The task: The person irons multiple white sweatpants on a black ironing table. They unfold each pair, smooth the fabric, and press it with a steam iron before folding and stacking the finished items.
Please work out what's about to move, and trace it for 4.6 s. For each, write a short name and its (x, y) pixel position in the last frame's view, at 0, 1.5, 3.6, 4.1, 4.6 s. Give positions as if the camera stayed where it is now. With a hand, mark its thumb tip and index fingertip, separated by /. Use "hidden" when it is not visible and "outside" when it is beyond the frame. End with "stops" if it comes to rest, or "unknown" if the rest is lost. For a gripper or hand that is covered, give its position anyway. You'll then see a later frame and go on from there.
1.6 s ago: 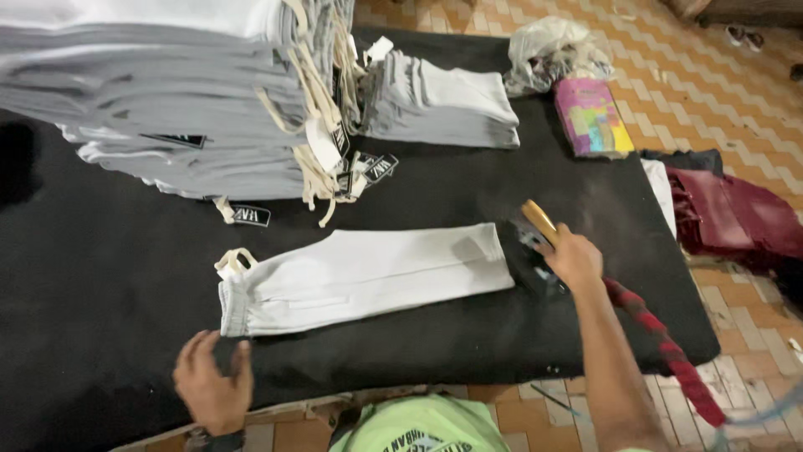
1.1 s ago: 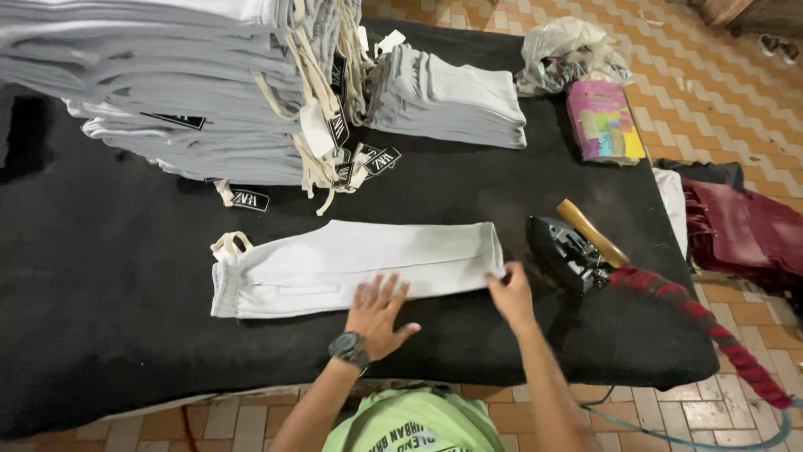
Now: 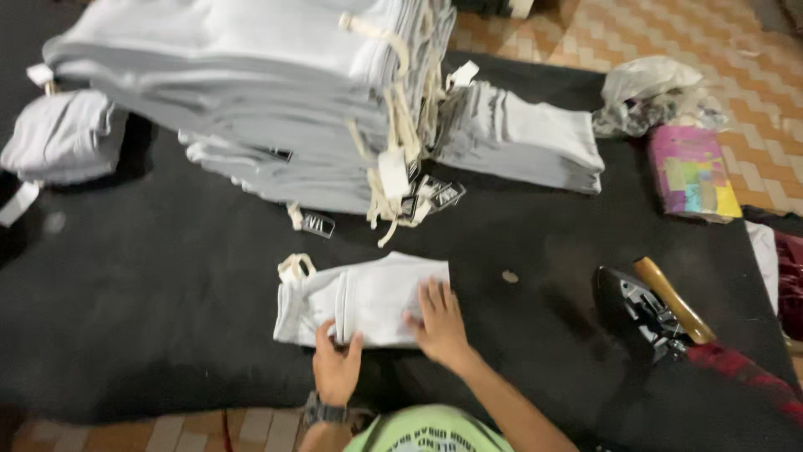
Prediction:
white drawstring sweatpants: (366, 301) (577, 107) hidden (513, 125) (513, 125)
white drawstring sweatpants: (65, 132) hidden (3, 144) (245, 287) (325, 306)
left hand: (358, 335)/(332, 323) (503, 115)/(488, 83) (143, 166)/(143, 166) (259, 250)/(250, 242) (367, 331)/(349, 296)
right hand: (406, 319)/(423, 284) (646, 144)/(680, 143) unknown

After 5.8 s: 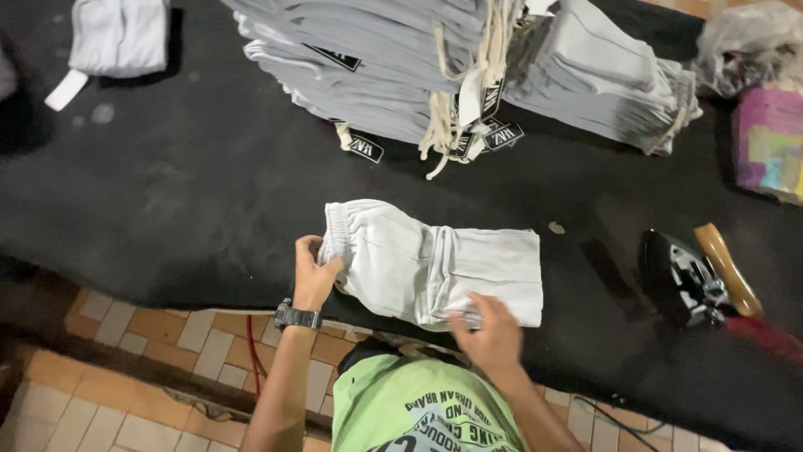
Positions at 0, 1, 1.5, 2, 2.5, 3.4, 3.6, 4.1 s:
black steam iron with wooden handle: (693, 279) (693, 279) (693, 279) (693, 279) (693, 279) (693, 279) (693, 279) (705, 297)
white drawstring sweatpants: (429, 267) (388, 219) (369, 205) (376, 215) (414, 217) (502, 231) (494, 237) (494, 237)
left hand: (344, 254)/(326, 232) (375, 280)/(369, 271) (376, 284)/(370, 274) (376, 284)/(366, 283) (385, 290)/(386, 285) (582, 291)/(585, 242) (580, 279)/(580, 238) (453, 188)/(439, 190)
right hand: (455, 314)/(473, 295) (573, 315)/(592, 331) (632, 266)/(629, 269) (580, 313)/(603, 318) (638, 267)/(666, 263) (616, 229)/(622, 208) (588, 238)/(608, 215) (717, 288)/(746, 298)

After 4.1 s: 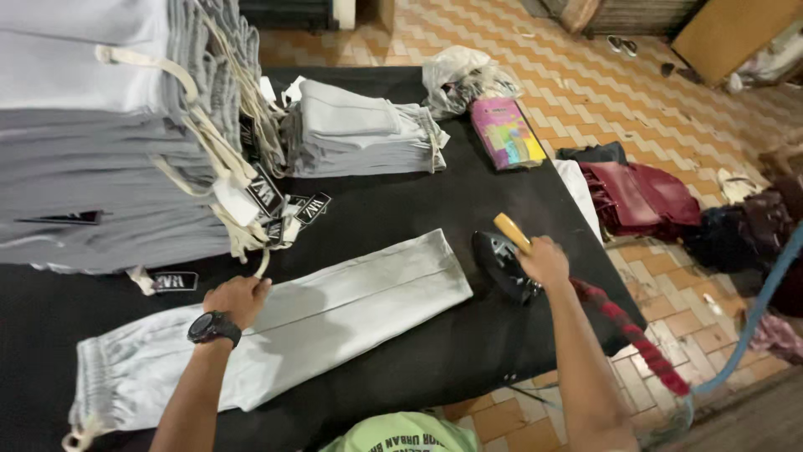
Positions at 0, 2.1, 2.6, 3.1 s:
black steam iron with wooden handle: (508, 261) (274, 369) (292, 321) (154, 357)
white drawstring sweatpants: (279, 329) (279, 329) (130, 369) (143, 366)
left hand: (276, 277)/(266, 284) (191, 302)/(165, 286) (112, 330)/(81, 328) (96, 403)/(63, 382)
right hand: (511, 251)/(531, 247) (283, 397)/(277, 380) (297, 308)/(319, 298) (148, 357)/(168, 331)

